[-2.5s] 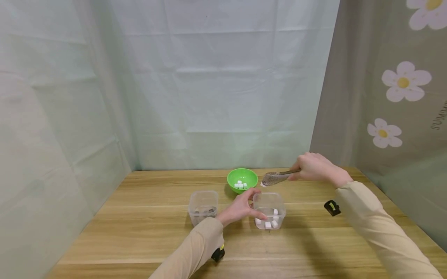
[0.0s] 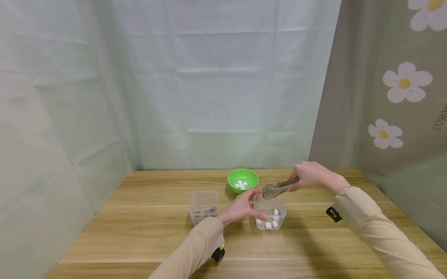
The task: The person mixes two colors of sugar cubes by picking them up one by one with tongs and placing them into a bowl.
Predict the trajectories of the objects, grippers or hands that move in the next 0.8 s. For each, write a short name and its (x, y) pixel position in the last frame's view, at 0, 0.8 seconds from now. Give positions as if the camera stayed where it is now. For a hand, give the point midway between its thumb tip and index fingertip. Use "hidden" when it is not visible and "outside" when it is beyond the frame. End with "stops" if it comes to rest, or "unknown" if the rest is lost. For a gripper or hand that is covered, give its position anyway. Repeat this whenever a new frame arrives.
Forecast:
metal tongs: (280, 188) (273, 204)
right hand: (281, 191) (278, 207)

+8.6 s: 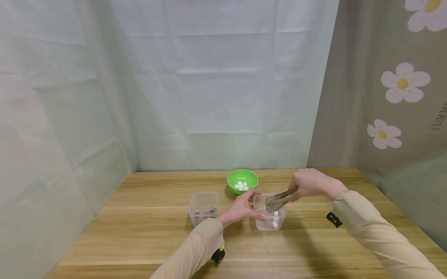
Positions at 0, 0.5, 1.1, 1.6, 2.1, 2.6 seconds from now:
metal tongs: (281, 198) (287, 192) (280, 176) (268, 172) (265, 174) (275, 174)
white sugar cube: (266, 208) (268, 201) (262, 181) (252, 178) (249, 187) (249, 187)
right hand: (285, 201) (288, 194) (282, 177) (268, 174) (265, 175) (275, 177)

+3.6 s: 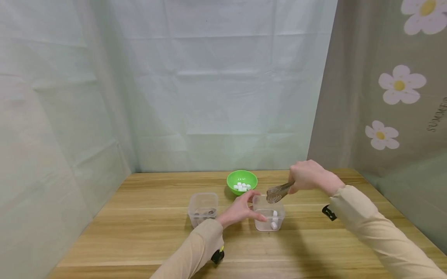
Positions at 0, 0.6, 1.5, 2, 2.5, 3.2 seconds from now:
metal tongs: (281, 191) (278, 199) (276, 202) (277, 199) (278, 198) (285, 195)
white sugar cube: (275, 213) (275, 213) hidden hidden (265, 209) (267, 204)
right hand: (286, 193) (282, 195) (277, 197) (282, 199) (283, 201) (286, 196)

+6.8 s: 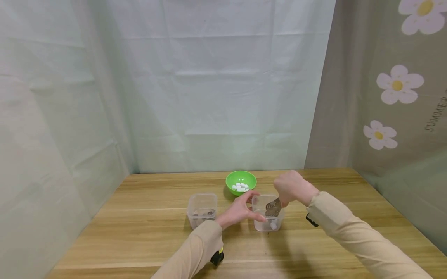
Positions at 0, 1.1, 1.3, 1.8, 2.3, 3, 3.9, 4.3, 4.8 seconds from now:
metal tongs: (276, 205) (277, 199) (278, 198) (283, 190) (276, 177) (263, 175) (272, 176) (280, 181) (278, 195)
white sugar cube: (274, 220) (264, 209) (262, 207) (266, 199) (259, 183) (247, 182) hidden hidden hidden
right hand: (279, 200) (279, 200) (279, 200) (285, 191) (277, 179) (262, 177) (273, 180) (282, 185) (284, 194)

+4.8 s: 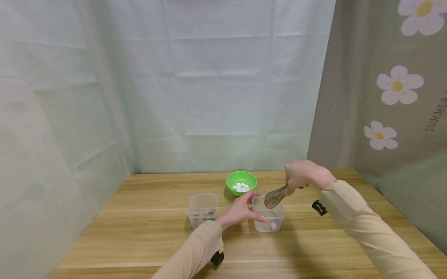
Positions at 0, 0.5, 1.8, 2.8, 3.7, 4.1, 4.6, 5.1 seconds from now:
metal tongs: (279, 195) (276, 204) (277, 206) (278, 199) (283, 187) (275, 177) (266, 176) (265, 175)
white sugar cube: (273, 226) (273, 226) hidden (260, 207) (262, 190) (256, 177) (248, 179) hidden
right hand: (284, 194) (280, 200) (280, 204) (280, 200) (285, 190) (276, 179) (266, 179) (264, 178)

